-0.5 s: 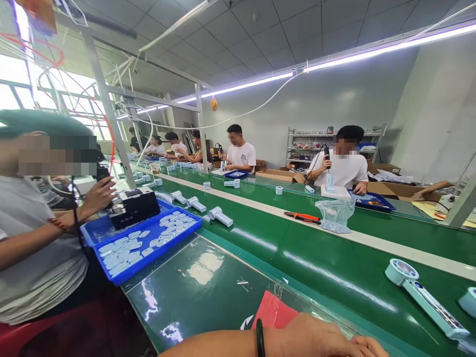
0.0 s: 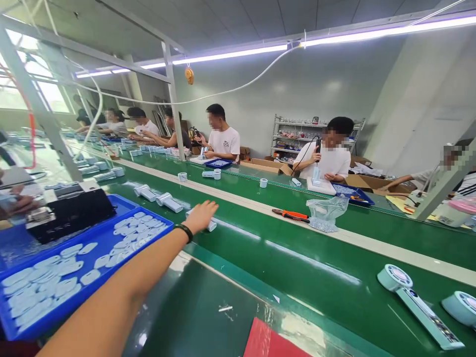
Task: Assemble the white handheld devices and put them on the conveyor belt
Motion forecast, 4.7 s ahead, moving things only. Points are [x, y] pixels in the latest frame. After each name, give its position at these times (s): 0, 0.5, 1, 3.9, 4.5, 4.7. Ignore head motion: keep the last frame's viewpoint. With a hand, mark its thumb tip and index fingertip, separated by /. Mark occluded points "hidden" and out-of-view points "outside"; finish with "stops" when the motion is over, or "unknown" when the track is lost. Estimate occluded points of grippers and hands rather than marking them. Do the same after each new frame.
white handheld fan body: [205, 221] [213, 230] outside [328, 263] stops
white handheld fan body: [170, 202] [170, 202] [170, 202] [216, 219] outside outside
left hand: [215, 220]/[219, 209] [209, 236]/[211, 229] outside [221, 222]/[222, 216] outside outside

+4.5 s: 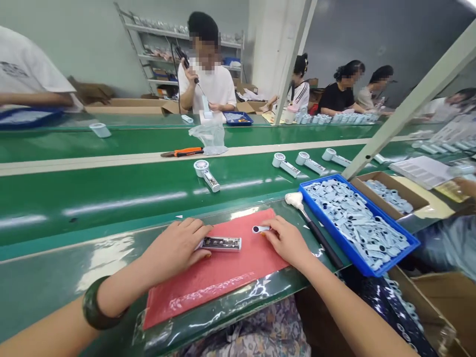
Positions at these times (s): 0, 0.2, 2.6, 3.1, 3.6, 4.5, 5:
white handheld fan body: [214, 243] [210, 244] [192, 176] stops
white handheld fan body: hidden hidden outside [68, 217] [172, 224] [216, 253] [203, 257]
small white cover with black circle: [261, 229] [222, 239] hidden hidden hidden hidden hidden
small white cover with black circle: hidden hidden hidden hidden [310, 191] [265, 240] [214, 250]
left hand: [208, 248]/[212, 234] [208, 248]/[211, 234] outside/[24, 201] unknown
right hand: [264, 232]/[259, 229] [228, 242]/[226, 239] unknown

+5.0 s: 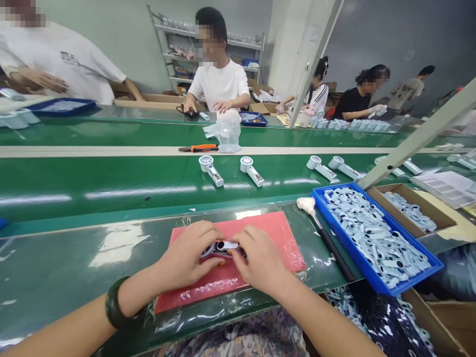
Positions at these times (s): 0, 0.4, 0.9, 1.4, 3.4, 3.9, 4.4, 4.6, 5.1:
white handheld fan body: [216, 250] [219, 256] [221, 268] [223, 264] [204, 173] stops
white handheld fan body: hidden hidden hidden hidden [166, 214] [231, 248] [217, 248] [220, 248] [227, 259]
small white cover with black circle: [227, 245] [229, 253] [227, 265] [220, 260] hidden hidden hidden hidden hidden
small white cover with black circle: [260, 239] [260, 239] [260, 239] [260, 239] hidden [263, 238] [230, 245] [232, 246] [231, 256]
left hand: [221, 252]/[225, 243] [218, 253]/[224, 256] [218, 273]/[227, 262] [206, 252]/[219, 248] [191, 229]/[203, 212] [223, 252]/[224, 241] [225, 243]/[231, 246] [224, 246]/[230, 250] [222, 264]/[230, 259]
right hand: [235, 250]/[232, 247] [234, 256]/[230, 249] [230, 275]/[223, 256] [251, 253]/[246, 236] unknown

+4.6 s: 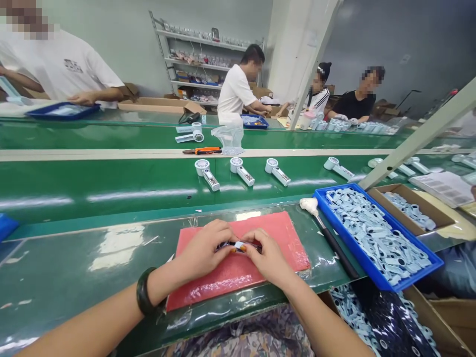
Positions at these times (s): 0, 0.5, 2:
white handheld fan body: [229, 247] [235, 258] [188, 171]
small white cover with black circle: [239, 245] [239, 255] hidden
left hand: [231, 245]/[237, 250] [230, 263]/[237, 258] [234, 269]/[254, 263]
right hand: [245, 247]/[242, 240] [242, 266]/[234, 252] [338, 200]/[331, 201]

